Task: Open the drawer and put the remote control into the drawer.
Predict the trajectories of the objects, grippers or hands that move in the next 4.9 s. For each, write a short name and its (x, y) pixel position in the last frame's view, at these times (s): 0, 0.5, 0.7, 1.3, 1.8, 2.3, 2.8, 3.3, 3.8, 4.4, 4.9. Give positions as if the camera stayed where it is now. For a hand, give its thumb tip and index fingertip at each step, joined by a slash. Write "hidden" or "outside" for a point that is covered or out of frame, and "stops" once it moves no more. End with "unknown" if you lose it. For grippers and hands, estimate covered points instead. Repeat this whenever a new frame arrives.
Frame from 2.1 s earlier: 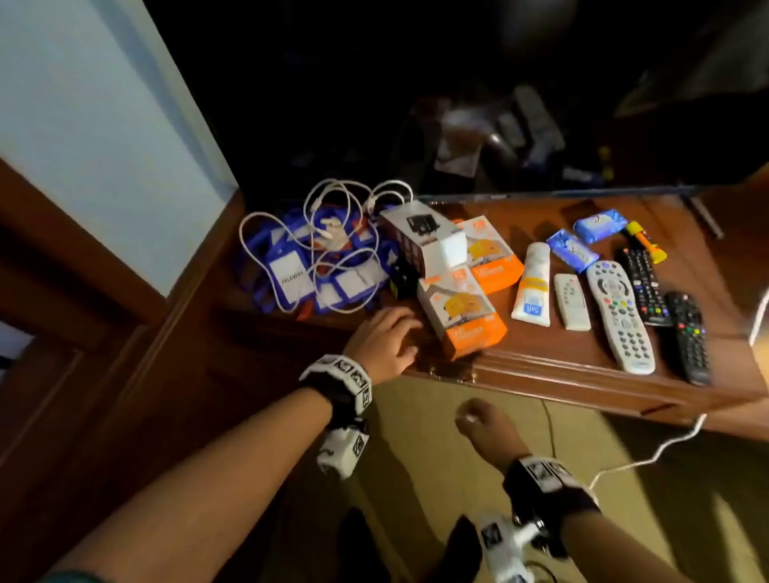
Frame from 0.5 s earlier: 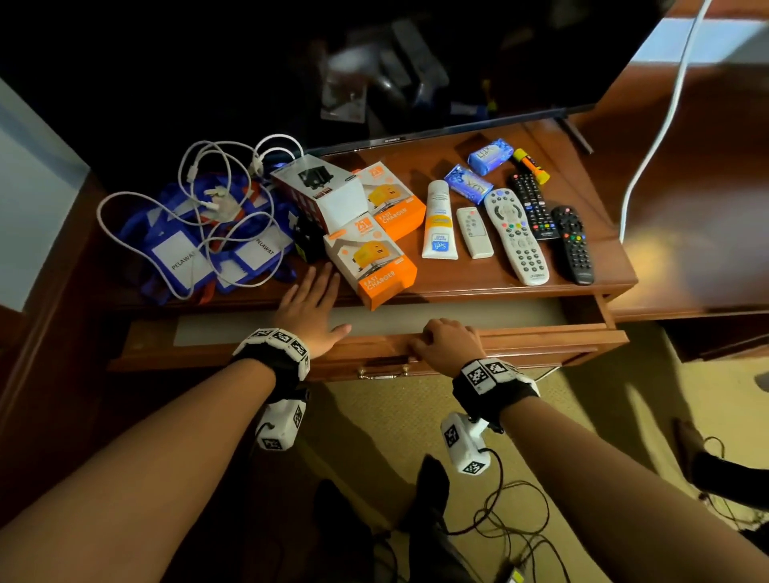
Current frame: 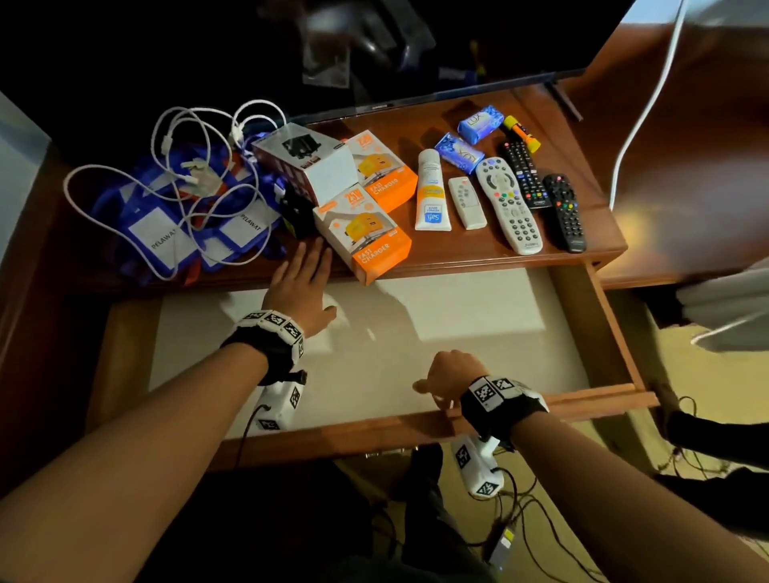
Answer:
wooden drawer: (367, 361) (368, 380) stops
rounded black remote: (566, 213) (566, 213) (566, 213) (574, 201) (608, 230) (665, 266) (657, 302) (584, 354) (566, 370) (579, 375) hidden
rectangular black remote: (526, 173) (526, 173) (526, 173) (526, 173) (533, 168) (550, 182) (594, 199) (538, 343) (519, 355) (533, 360) (552, 378)
left hand: (337, 306)/(326, 247) (333, 292)/(327, 256) (352, 275)/(350, 270) (562, 215)/(567, 208) (561, 195)/(544, 166) (557, 206)/(556, 186) (610, 226)/(583, 188) (559, 346)/(519, 315) (531, 368)/(500, 327) (543, 371)/(507, 327) (543, 363)/(517, 329)
right hand: (415, 385)/(439, 399) (443, 394)/(454, 413) (484, 341)/(489, 358) (559, 241)/(559, 207) (594, 259)/(603, 241) (640, 275)/(657, 239) (631, 266)/(635, 260) (555, 343)/(560, 308) (546, 369)/(547, 325) (554, 365)/(553, 329) (569, 344)/(560, 337)

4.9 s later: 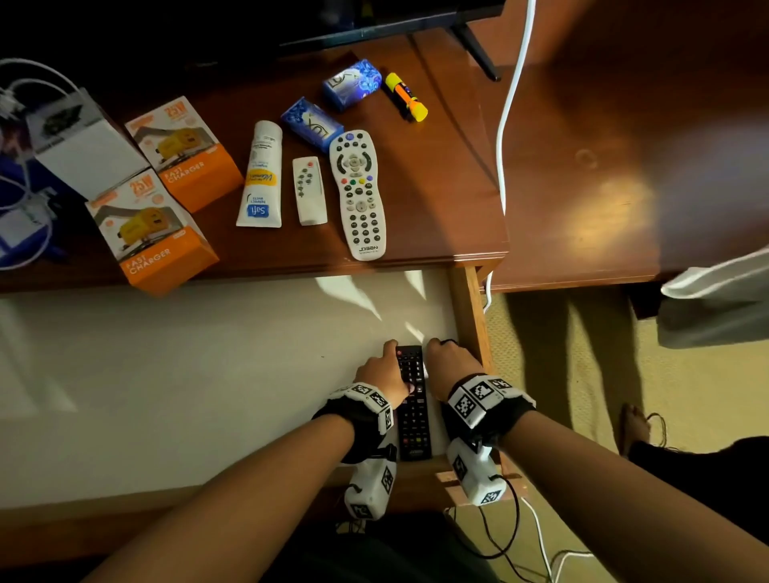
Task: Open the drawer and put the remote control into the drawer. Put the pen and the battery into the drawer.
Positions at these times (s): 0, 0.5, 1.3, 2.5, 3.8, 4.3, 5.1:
large white remote: (358, 195) (358, 195) (359, 188) (388, 362) (389, 389) (392, 391) (387, 400)
small white remote: (310, 190) (310, 190) (308, 186) (331, 363) (361, 407) (363, 425) (359, 429)
left hand: (410, 384)/(392, 340) (418, 388)/(400, 334) (318, 209)/(315, 174) (334, 389)/(322, 344) (354, 422)/(347, 384) (363, 420)/(355, 383) (375, 157)/(376, 150)
right hand: (436, 364)/(435, 354) (437, 363)/(436, 359) (343, 227)/(353, 187) (360, 364)/(396, 325) (377, 388)/(383, 329) (382, 373)/(381, 324) (412, 152)/(422, 155)

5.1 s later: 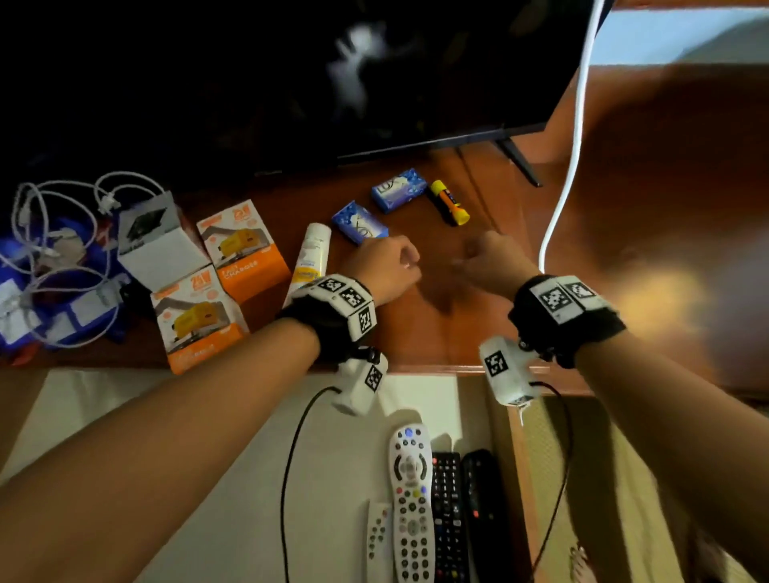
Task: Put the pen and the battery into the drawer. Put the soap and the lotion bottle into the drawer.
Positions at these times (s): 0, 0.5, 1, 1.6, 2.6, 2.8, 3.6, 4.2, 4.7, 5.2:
yellow and orange stick: (449, 202) (455, 201) (477, 278) (465, 411) (464, 407) (478, 416) stops
thin black pen: (439, 207) (443, 205) (432, 209) (417, 309) (444, 397) (452, 394) (471, 396) (472, 396) (469, 408) (469, 408)
left hand: (416, 265)/(417, 258) (434, 217)/(440, 185) (453, 238)/(446, 220) (414, 344)/(421, 325) (446, 427)/(437, 393) (462, 406)/(446, 393) (487, 410)/(465, 397) (483, 416)/(466, 401) (471, 436)/(470, 424) (381, 291)/(383, 283)
right hand: (452, 261)/(463, 264) (464, 232)/(450, 213) (487, 291)/(484, 281) (461, 436)/(474, 431) (470, 432)/(474, 433) (500, 423)/(519, 414) (503, 426)/(509, 428) (501, 427)/(507, 429) (505, 432)/(511, 429) (389, 291)/(399, 299)

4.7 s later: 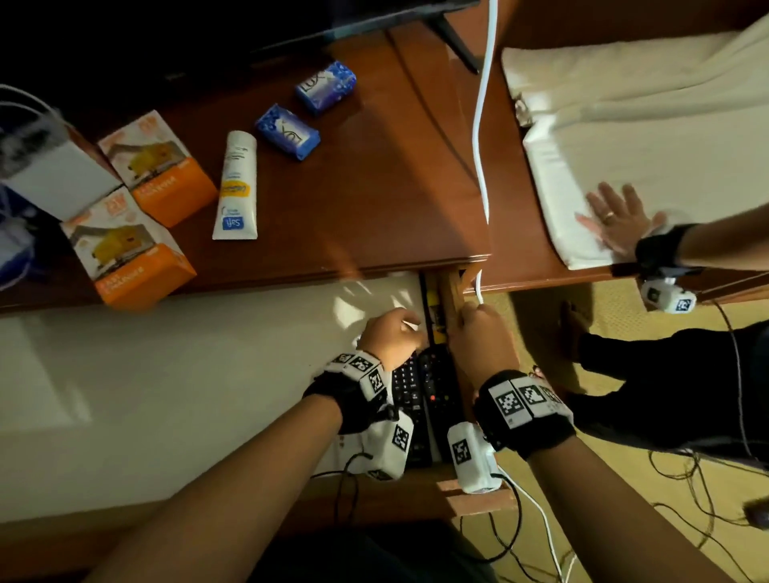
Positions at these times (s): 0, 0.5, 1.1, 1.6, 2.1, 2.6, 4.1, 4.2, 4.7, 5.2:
blue Lux soap bar: (287, 132) (287, 132) (292, 134) (318, 168) (325, 264) (311, 422) (330, 444) stops
blue Lux soap bar: (326, 87) (326, 87) (321, 86) (347, 116) (354, 185) (330, 350) (306, 395) stops
left hand: (422, 332)/(421, 322) (310, 192)/(311, 184) (306, 171)/(297, 131) (328, 186)/(309, 150) (332, 294)/(316, 251) (301, 458)/(301, 391) (314, 467)/(305, 426) (310, 456)/(302, 424) (173, 297)/(181, 288) (158, 173)/(131, 116)
right hand: (452, 323)/(459, 321) (315, 188)/(325, 195) (323, 126)/(297, 78) (330, 127)/(334, 95) (340, 215)/(336, 181) (322, 386)/(313, 349) (326, 390)/(294, 361) (319, 396)/(297, 358) (240, 288)/(244, 292) (206, 218)/(209, 185)

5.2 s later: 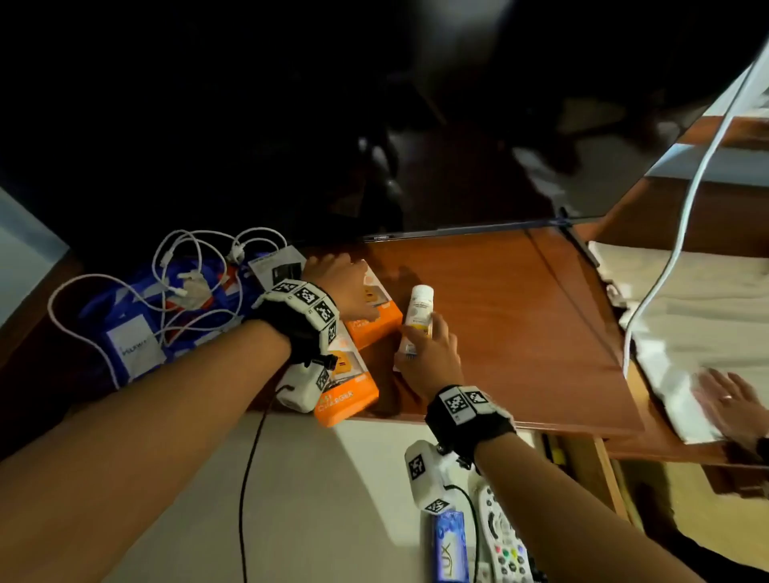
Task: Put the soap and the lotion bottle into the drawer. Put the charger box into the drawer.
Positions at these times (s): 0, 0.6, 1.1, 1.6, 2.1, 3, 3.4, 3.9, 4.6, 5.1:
white lotion tube: (417, 323) (459, 361) (445, 442) (429, 545) outside outside outside stops
orange and white charger box: (370, 307) (381, 297) (468, 405) (354, 571) (348, 572) outside outside outside stops
orange and white charger box: (340, 377) (340, 377) (340, 377) (340, 377) (340, 377) (340, 377) (340, 377) (340, 377) (329, 379) (362, 419)
white and grey charger box: (280, 272) (280, 272) (280, 272) (280, 272) (280, 272) (280, 272) (280, 272) (280, 272) (296, 289) (293, 344)
left hand: (380, 315)/(361, 267) (385, 339)/(377, 258) (471, 478)/(461, 361) outside/(368, 513) outside/(361, 526) outside/(384, 546) outside/(365, 517) (283, 360)/(280, 338) (331, 286)/(300, 253) (298, 375)/(273, 329)
right hand: (400, 354)/(401, 325) (450, 404)/(447, 383) (492, 472)/(505, 445) (420, 529)/(432, 479) (393, 579)/(400, 519) (408, 550)/(408, 526) (394, 508)/(402, 498) (309, 354)/(331, 325) (309, 403)/(323, 340) (338, 442)/(376, 378)

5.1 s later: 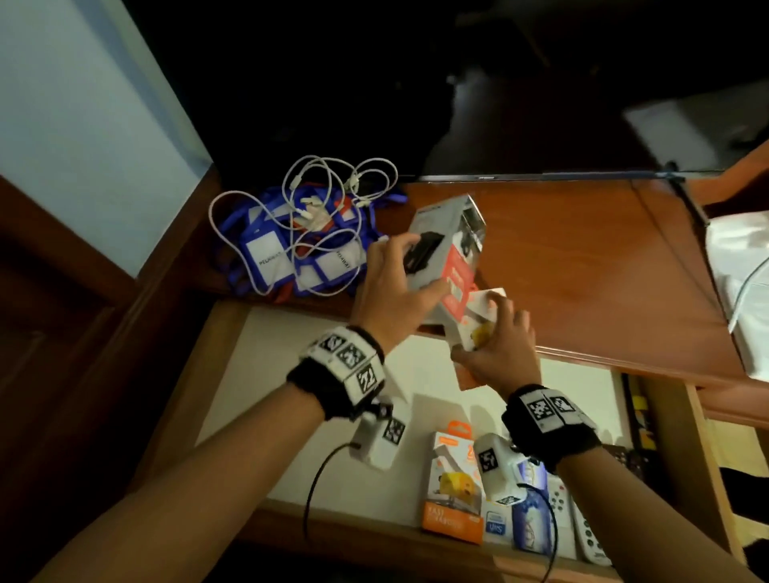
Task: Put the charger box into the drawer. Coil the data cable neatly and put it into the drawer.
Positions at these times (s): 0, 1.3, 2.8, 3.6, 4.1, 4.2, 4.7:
orange and white charger box: (478, 334) (391, 446) (399, 479) stops
white and grey charger box: (442, 252) (339, 413) (346, 459) stops
small black plug adapter: (384, 263) (384, 263) (384, 263) (383, 264) (401, 296) (408, 310) (468, 405)
left hand: (446, 280)/(420, 240) (341, 480)/(340, 393) (359, 486)/(339, 393) (328, 296)/(331, 288) (341, 286)/(338, 262) (345, 273)/(342, 263) (338, 232)/(331, 232)
right hand: (452, 353)/(487, 302) (358, 458)/(391, 402) (416, 461)/(419, 432) (375, 288)/(379, 241) (389, 300)/(389, 285) (393, 314)/(395, 298) (464, 411)/(459, 401)

